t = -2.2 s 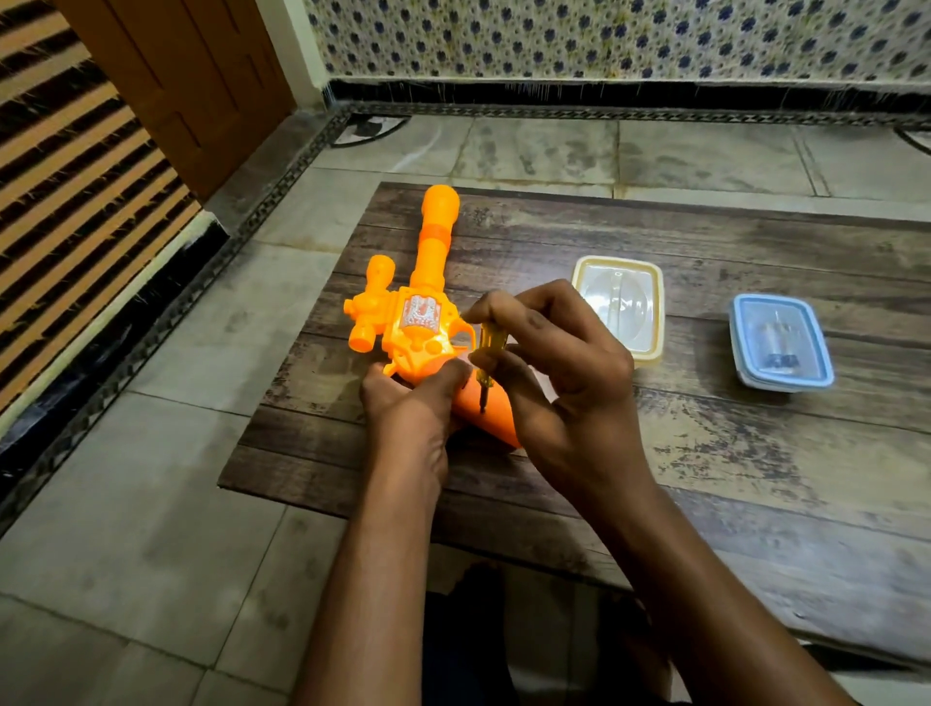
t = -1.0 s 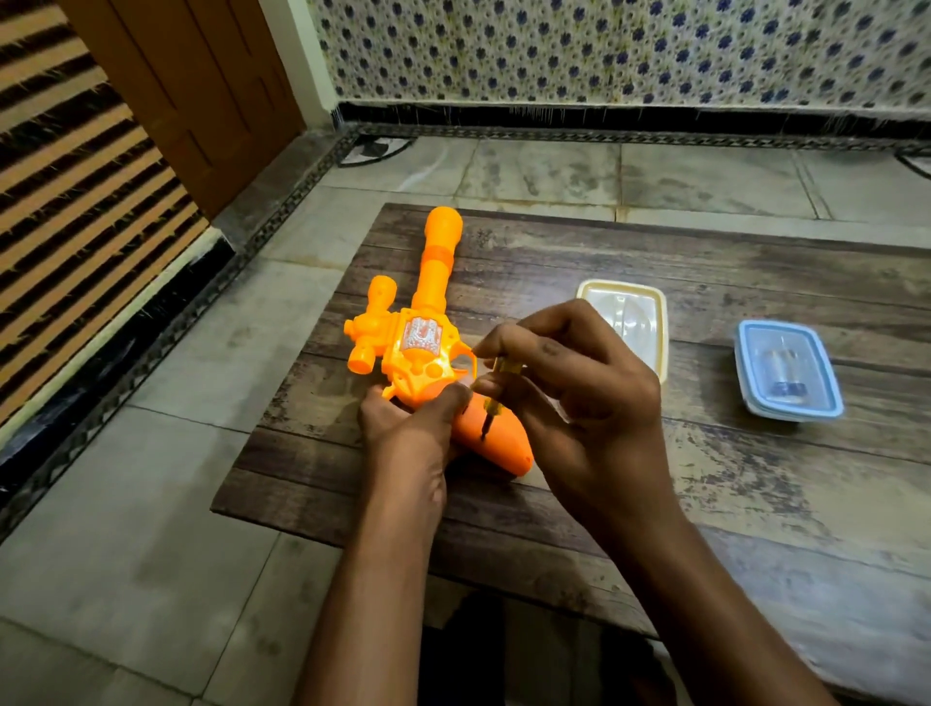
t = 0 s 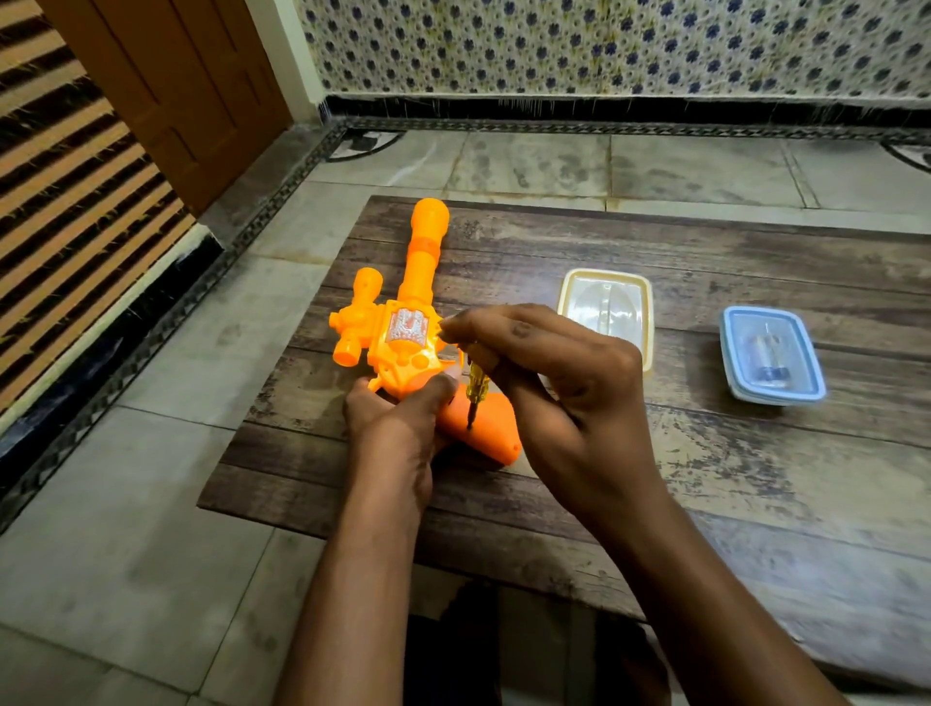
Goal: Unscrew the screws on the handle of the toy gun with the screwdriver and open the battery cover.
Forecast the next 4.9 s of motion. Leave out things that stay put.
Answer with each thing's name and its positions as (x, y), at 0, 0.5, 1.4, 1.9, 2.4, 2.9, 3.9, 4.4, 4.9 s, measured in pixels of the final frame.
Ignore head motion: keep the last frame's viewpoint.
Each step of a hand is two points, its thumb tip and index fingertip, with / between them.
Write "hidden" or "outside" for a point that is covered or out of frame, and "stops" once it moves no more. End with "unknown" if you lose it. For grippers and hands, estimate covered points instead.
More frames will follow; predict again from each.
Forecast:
left hand: (456, 373)/(414, 360) (453, 383)/(424, 366) (457, 373)/(412, 361) (454, 379)/(415, 362) (466, 369)/(421, 357) (457, 378)/(424, 364) (474, 358)/(412, 350) (459, 375)/(417, 357) (461, 369)/(415, 354)
right hand: (488, 352)/(458, 323) (471, 362)/(463, 332) (495, 353)/(472, 313) (476, 359)/(466, 327) (505, 356)/(473, 316) (493, 359)/(478, 312) (503, 355)/(495, 298) (493, 349)/(493, 299) (496, 357)/(493, 293)

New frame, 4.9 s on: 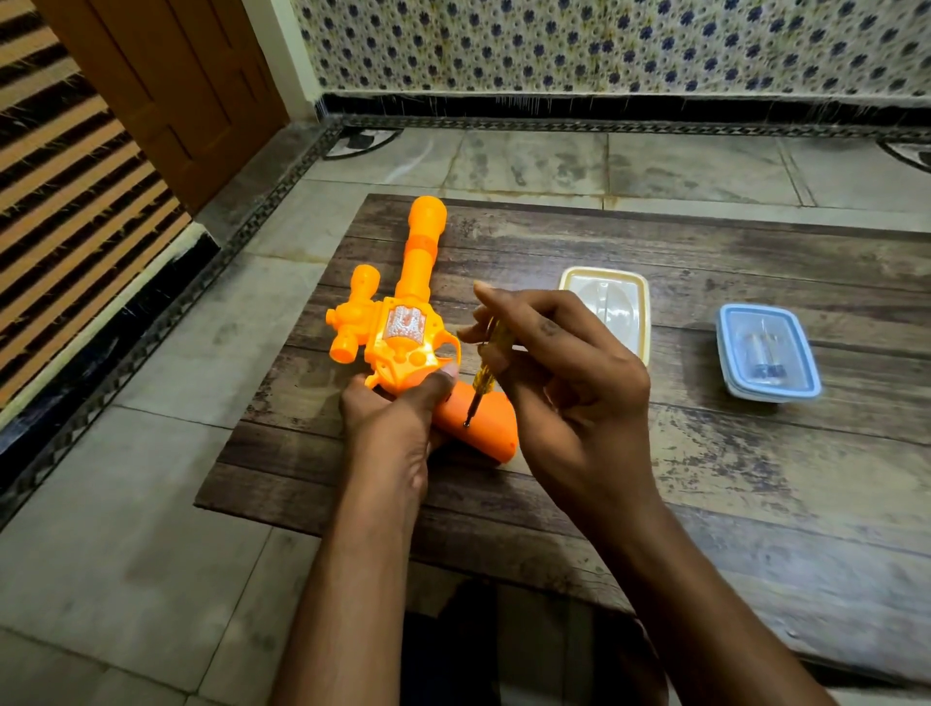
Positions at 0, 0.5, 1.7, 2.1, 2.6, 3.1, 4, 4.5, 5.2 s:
orange toy gun: (404, 333) (404, 333) (404, 333) (404, 332) (404, 332) (405, 332) (403, 333) (399, 332) (379, 327)
yellow screwdriver: (486, 370) (488, 367) (489, 366) (498, 371) (492, 368) (487, 365) (489, 370) (499, 343) hidden
orange battery cover: (484, 421) (484, 421) (482, 419) (483, 419) (485, 421) (485, 420) (484, 419) (472, 416) (448, 412)
small metal screw: hidden hidden hidden hidden hidden hidden hidden (458, 423) (431, 418)
left hand: (458, 367)/(412, 352) (457, 371)/(414, 357) (462, 367)/(415, 350) (463, 365)/(410, 354) (465, 366)/(415, 352) (460, 366)/(408, 353) (464, 360)/(407, 350) (449, 368)/(407, 350) (432, 357)/(391, 343)
right hand: (492, 355)/(489, 291) (484, 351)/(483, 294) (494, 352)/(486, 305) (485, 356)/(487, 312) (481, 362)/(491, 306) (493, 355)/(490, 298) (501, 350)/(493, 300) (519, 339)/(512, 316) (471, 301)/(437, 297)

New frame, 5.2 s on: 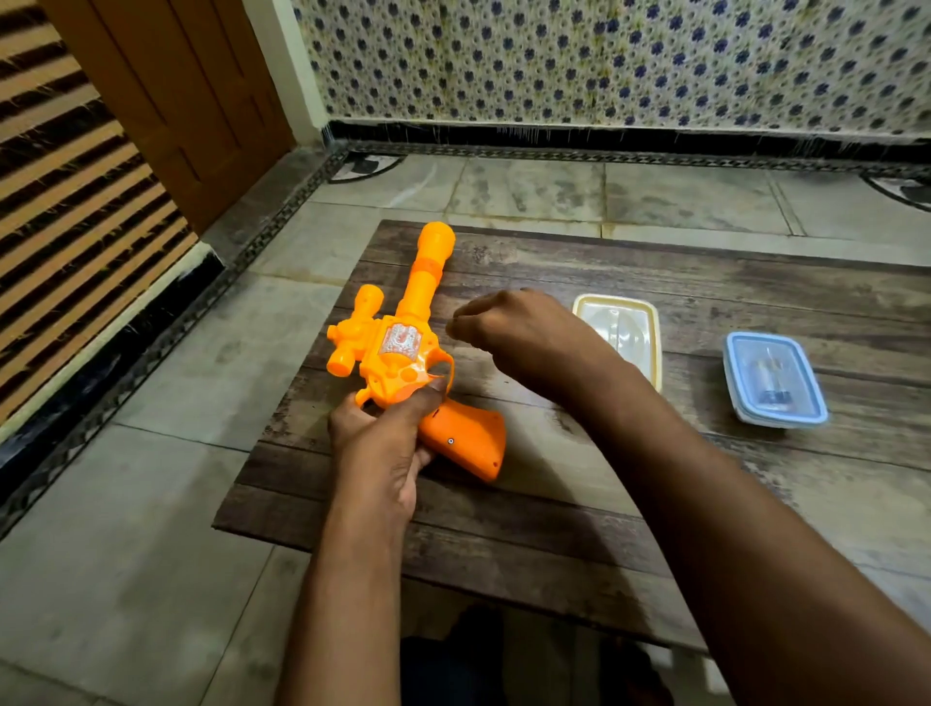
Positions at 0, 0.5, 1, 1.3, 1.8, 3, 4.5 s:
orange toy gun: (400, 351) (398, 349) (393, 346) (394, 344) (458, 327) (515, 332) (524, 332)
yellow screwdriver: hidden hidden (502, 306) (490, 334) stops
orange battery cover: (465, 435) (466, 433) (461, 428) (459, 420) (491, 423) hidden hidden
small metal screw: (449, 441) (450, 440) (444, 434) (443, 426) (489, 420) hidden hidden
left hand: (451, 381)/(410, 367) (444, 382)/(406, 365) (439, 374)/(396, 359) (425, 383)/(408, 358) (486, 367)/(433, 329) (542, 367)/(493, 347) (551, 369)/(499, 347)
right hand: (490, 327)/(455, 322) (489, 342)/(477, 352) (488, 356)/(468, 363) (496, 394)/(470, 382) (513, 410)/(492, 391) (502, 440)/(479, 412) (509, 458)/(488, 419)

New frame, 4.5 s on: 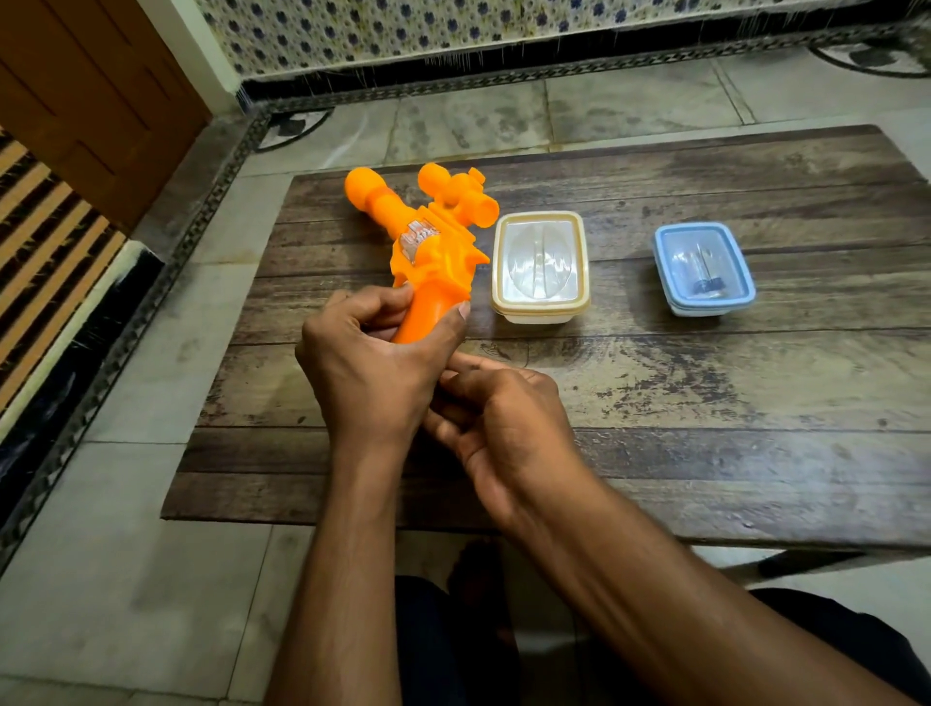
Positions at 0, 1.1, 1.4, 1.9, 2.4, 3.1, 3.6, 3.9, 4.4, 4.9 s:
orange toy gun: (431, 262) (421, 261) (425, 262) (431, 262) (430, 262) (410, 256) (354, 271) (319, 322) (325, 329) (327, 331)
orange battery cover: hidden hidden hidden hidden hidden hidden (423, 375) (414, 399) stops
left hand: (463, 295)/(410, 284) (451, 289)/(402, 283) (456, 290)/(406, 284) (462, 293)/(409, 282) (462, 294)/(409, 283) (441, 279)/(395, 276) (384, 292)/(364, 300) (376, 353)/(363, 357) (382, 364)/(363, 361) (384, 359)/(347, 361)
right hand: (440, 394)/(413, 360) (428, 399)/(411, 354) (432, 398)/(412, 354) (442, 398)/(418, 357) (444, 395)/(419, 354) (459, 382)/(431, 353) (485, 371)/(482, 363) (492, 409)/(500, 397) (471, 423)/(513, 398) (483, 357)/(502, 367)

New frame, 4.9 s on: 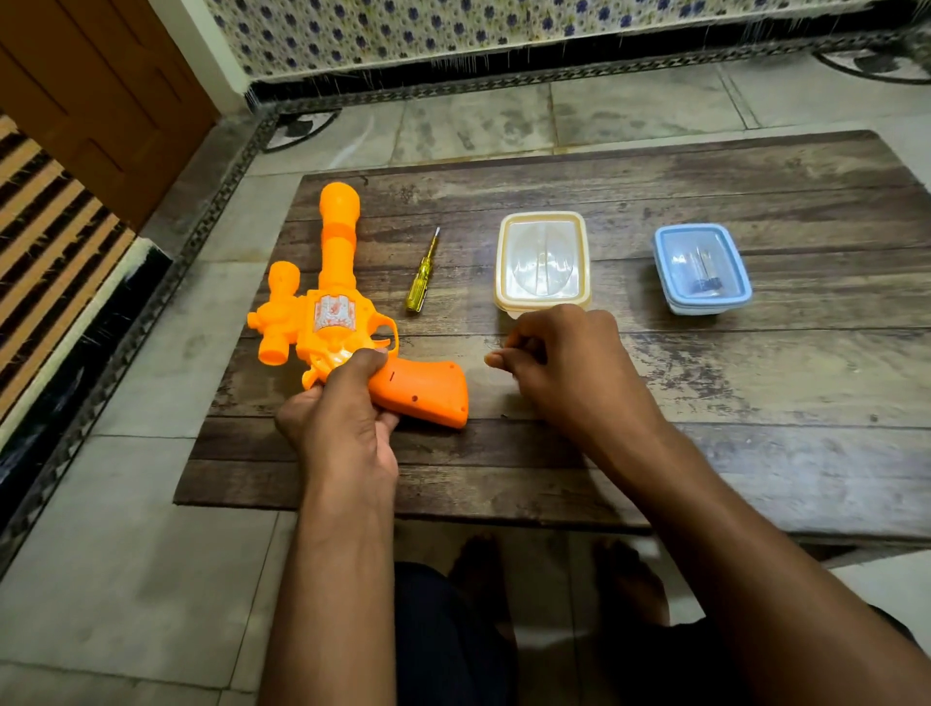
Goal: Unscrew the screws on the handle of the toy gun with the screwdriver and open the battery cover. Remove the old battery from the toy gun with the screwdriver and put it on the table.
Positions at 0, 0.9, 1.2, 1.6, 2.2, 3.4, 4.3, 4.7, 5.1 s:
orange toy gun: (336, 323) (353, 311) (350, 313) (348, 312) (348, 311) (341, 314) (311, 319) (301, 318) (309, 318)
yellow screwdriver: (422, 274) (422, 274) (422, 274) (422, 274) (422, 274) (422, 274) (423, 273) (406, 297) (430, 297)
orange battery cover: (425, 387) (407, 366) (394, 365) (435, 360) (549, 386) (526, 406) (543, 389) stops
white and black AA battery: hidden hidden hidden (436, 366) (439, 369) (432, 369) (397, 379) (384, 380) (395, 375)
left hand: (390, 352)/(355, 353) (410, 339)/(396, 336) (412, 339)/(391, 348) (409, 336)/(388, 347) (409, 338)/(373, 342) (395, 337)/(358, 342) (355, 340)/(338, 334) (343, 341)/(334, 332) (351, 335)/(324, 339)
right hand: (486, 350)/(504, 360) (441, 383)/(441, 367) (435, 388)/(452, 401) (453, 423)/(464, 412) (556, 375)/(556, 374) (516, 403)/(514, 384) (426, 319)/(428, 326) (416, 322)/(429, 312) (452, 296)/(444, 274)

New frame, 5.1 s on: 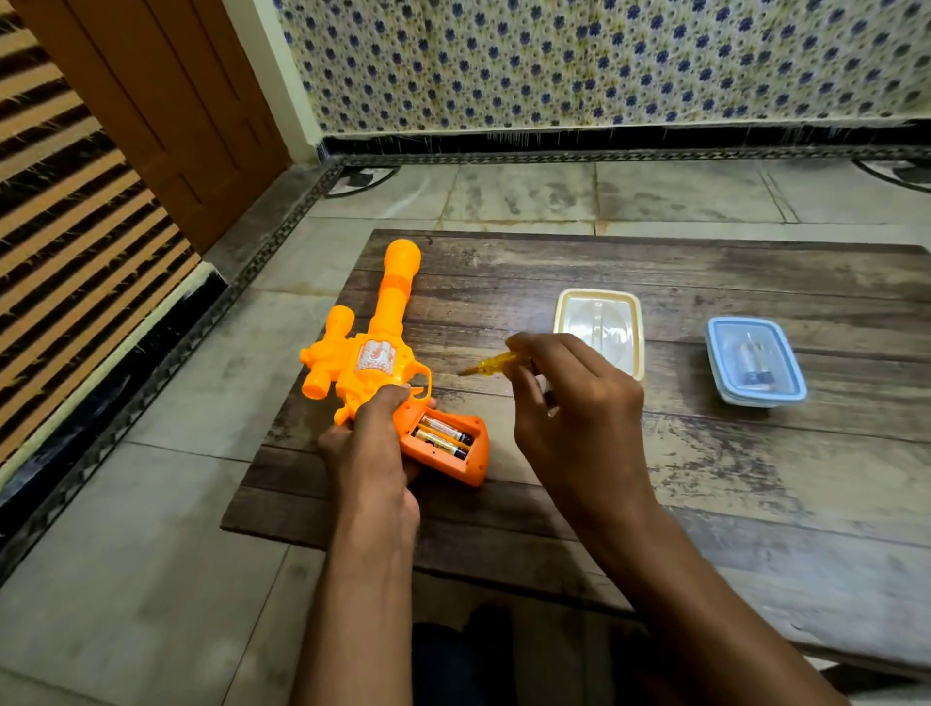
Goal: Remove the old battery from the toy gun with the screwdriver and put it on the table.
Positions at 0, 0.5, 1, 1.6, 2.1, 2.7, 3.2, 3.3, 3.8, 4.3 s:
orange toy gun: (375, 365) (376, 365) (377, 366) (391, 364) stops
yellow screwdriver: (498, 362) (503, 387) (504, 358) (492, 358) (492, 362) (451, 352) (455, 341) (477, 340) (514, 364) (459, 360)
white and black AA battery: (447, 429) (446, 429) (447, 428) (465, 429) (464, 430) (461, 433) (466, 433) (468, 433) (463, 429) (454, 427)
left hand: (413, 387)/(383, 386) (409, 386)/(384, 392) (413, 388)/(389, 388) (431, 387)/(393, 393) (433, 390)/(402, 392) (431, 393)/(397, 391) (435, 395)/(407, 392) stops
right hand: (519, 364)/(515, 344) (517, 362)/(509, 335) (491, 373)/(500, 307) (471, 360)/(512, 321) (464, 360)/(510, 331) (428, 360)/(443, 301) (432, 351)/(444, 296) (451, 339)/(477, 298) (486, 358)/(527, 344) (435, 366)/(454, 316)

